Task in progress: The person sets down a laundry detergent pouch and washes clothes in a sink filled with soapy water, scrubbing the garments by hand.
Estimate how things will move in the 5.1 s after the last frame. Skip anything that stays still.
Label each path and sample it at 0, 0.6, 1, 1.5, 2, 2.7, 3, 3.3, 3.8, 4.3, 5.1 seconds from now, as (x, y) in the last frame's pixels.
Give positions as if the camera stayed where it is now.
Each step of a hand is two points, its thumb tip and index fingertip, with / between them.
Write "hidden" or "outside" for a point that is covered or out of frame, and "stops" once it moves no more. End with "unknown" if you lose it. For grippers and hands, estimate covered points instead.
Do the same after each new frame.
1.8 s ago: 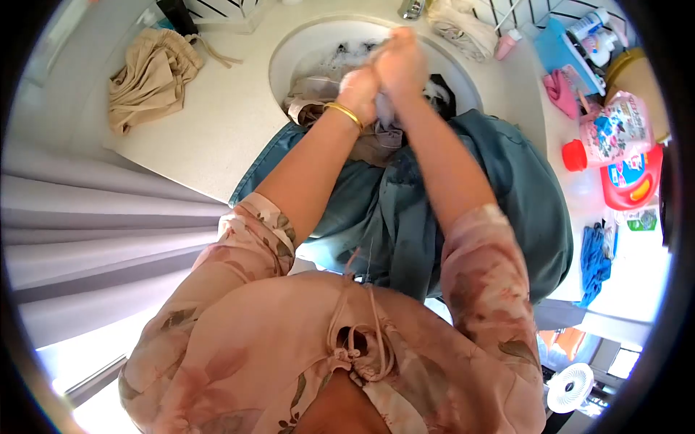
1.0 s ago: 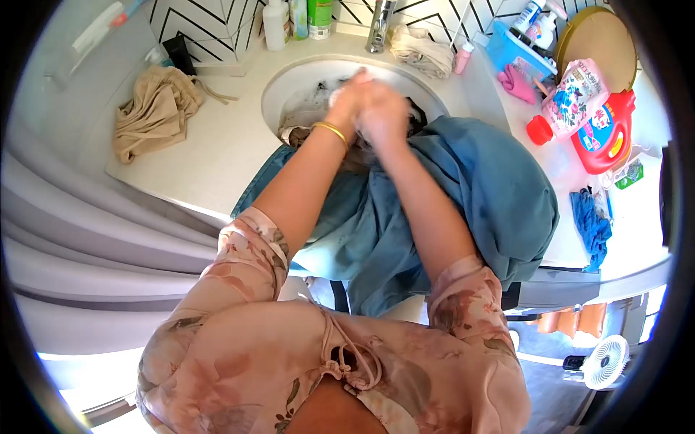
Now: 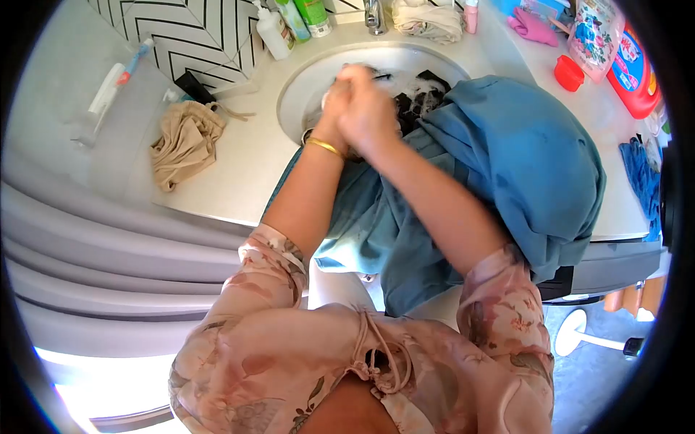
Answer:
light grey-beige garment: (339, 114) (378, 128) (380, 105) (345, 114) (387, 120) (362, 91) (372, 83) (372, 78) (383, 86) (376, 84) (399, 111)
left hand: (353, 77)/(366, 80) (371, 65)/(384, 73) (376, 63)/(382, 63) (331, 65)/(351, 65) (370, 74)/(385, 81) (349, 59)/(354, 41) (344, 63)/(347, 52) (337, 49)/(353, 44) (355, 55)/(365, 56) (338, 51)/(352, 50) (375, 79)/(386, 83)
right hand: (382, 64)/(387, 61) (373, 74)/(374, 65) (393, 41)/(384, 42) (335, 90)/(344, 91) (390, 49)/(388, 59) (376, 57)/(371, 57) (407, 33)/(400, 26) (413, 27)/(402, 20) (427, 32)/(409, 40) (408, 38)/(399, 40) (398, 47)/(400, 58)

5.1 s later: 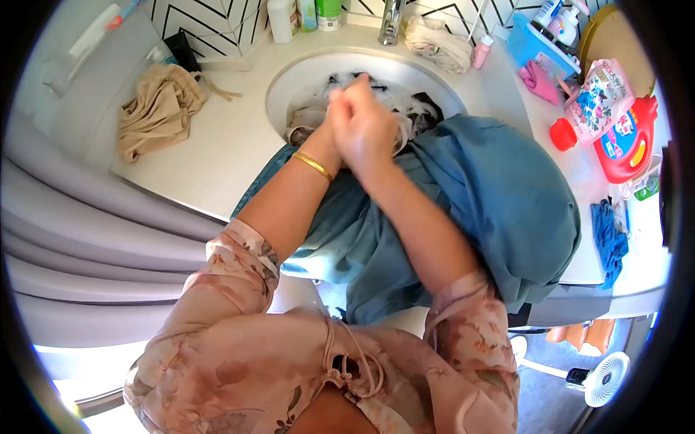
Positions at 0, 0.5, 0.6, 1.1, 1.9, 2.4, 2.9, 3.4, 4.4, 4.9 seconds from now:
light grey-beige garment: (399, 130) (381, 155) (388, 132) (394, 109) (380, 98) (391, 136) (373, 137) (384, 145) (373, 160) (366, 156)
left hand: (383, 92)/(392, 99) (388, 95)/(404, 98) (370, 88)/(394, 94) (383, 76)/(394, 76) (384, 93)/(396, 97) (399, 93)/(410, 102) (384, 97)/(382, 84) (385, 110)/(378, 96) (400, 108)/(409, 109) (398, 84)/(409, 88)
right hand: (417, 69)/(415, 79) (408, 80)/(407, 85) (398, 80)/(401, 84) (448, 61)/(432, 59) (389, 82)/(383, 89) (410, 71)/(407, 80) (401, 87)/(395, 95) (344, 109)/(353, 117) (414, 87)/(414, 95) (378, 69)/(383, 78)

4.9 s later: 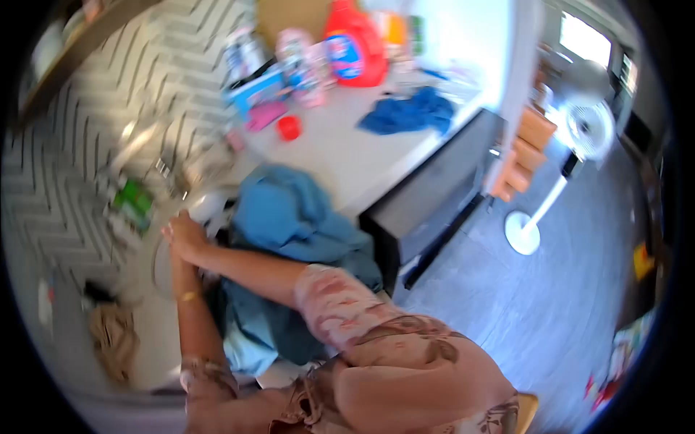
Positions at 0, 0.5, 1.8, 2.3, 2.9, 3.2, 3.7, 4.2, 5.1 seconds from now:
light grey-beige garment: (206, 271) (211, 268) (201, 245) (201, 222) (208, 260) (206, 256) (212, 253) (197, 244) (187, 226)
left hand: (186, 224)/(193, 219) (187, 226)/(197, 226) (166, 231)/(182, 219) (211, 246)/(195, 222) (185, 232)/(191, 229) (183, 233)/(187, 228) (183, 229)/(190, 225) (158, 231)/(168, 225) (124, 219)/(129, 217)
right hand: (165, 231)/(174, 230) (177, 228)/(186, 228) (180, 213)/(183, 209) (197, 188)/(191, 191) (178, 222)/(187, 225) (181, 219)/(186, 217) (190, 206)/(197, 213) (185, 223)/(188, 209) (204, 177)/(206, 170)

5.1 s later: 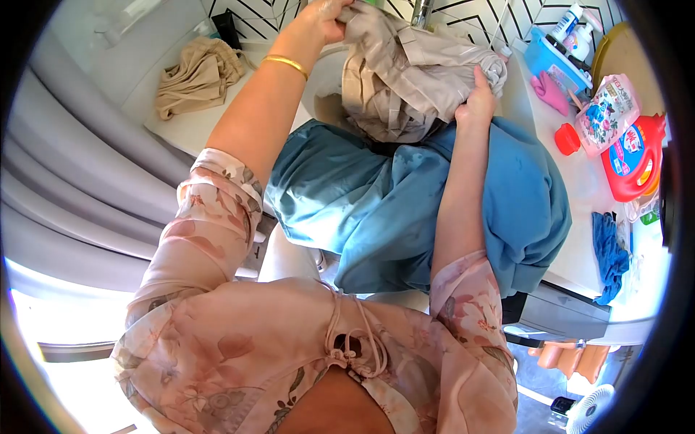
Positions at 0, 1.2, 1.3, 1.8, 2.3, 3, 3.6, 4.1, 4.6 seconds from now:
light grey-beige garment: (407, 76) (426, 80) (421, 73) (394, 95) (417, 91) (393, 101) (391, 98) (397, 102) (387, 125)
left hand: outside/(356, 1) (364, 61)/(364, 61) (348, 22)/(359, 24) (401, 27)/(410, 37) (423, 80)/(430, 86) (389, 82)/(408, 67) (386, 56)/(409, 63) (392, 59)/(413, 66) (400, 73)/(407, 81)
right hand: (474, 67)/(478, 63) (507, 67)/(495, 52) (503, 67)/(491, 50) (434, 52)/(434, 45) (461, 45)/(446, 44) (557, 87)/(567, 87) (545, 68)/(558, 87) (425, 45)/(413, 52) (403, 63)/(405, 74)

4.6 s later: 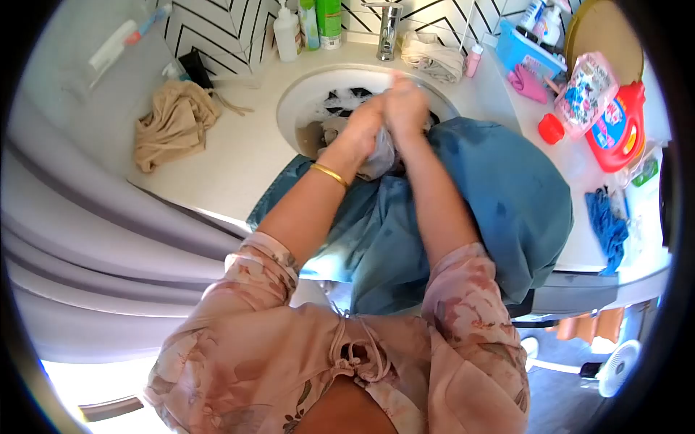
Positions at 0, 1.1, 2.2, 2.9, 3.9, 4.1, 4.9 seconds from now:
light grey-beige garment: (375, 150) (381, 148) (398, 133) (398, 137) (365, 150) (390, 144) (396, 134)
left hand: (380, 94)/(388, 101) (395, 97)/(406, 104) (385, 107)/(392, 110) (375, 98)/(390, 99) (343, 82)/(361, 90) (386, 95)/(401, 103) (407, 130)/(402, 98)
right hand: (383, 85)/(385, 94) (391, 86)/(389, 104) (360, 100)/(367, 107) (352, 103)/(357, 109) (358, 104)/(369, 107) (393, 83)/(395, 98) (426, 79)/(417, 74)

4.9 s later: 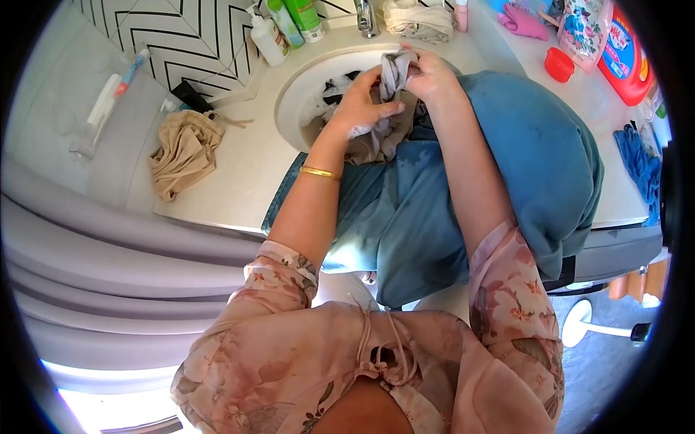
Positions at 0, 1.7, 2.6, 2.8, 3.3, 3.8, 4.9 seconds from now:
light grey-beige garment: (391, 109) (381, 120) (363, 109) (361, 114) (389, 109) (391, 102) (393, 113)
left hand: (398, 102)/(385, 70) (373, 68)/(387, 71) (328, 65)/(329, 59) (329, 69)/(338, 67) (344, 78)/(361, 81) (393, 88)/(378, 80) (370, 103)/(364, 98)
right hand: (407, 44)/(397, 42) (388, 48)/(390, 63) (373, 64)/(371, 64) (353, 70)/(354, 70) (335, 89)/(343, 87) (408, 30)/(393, 37) (371, 56)/(379, 73)

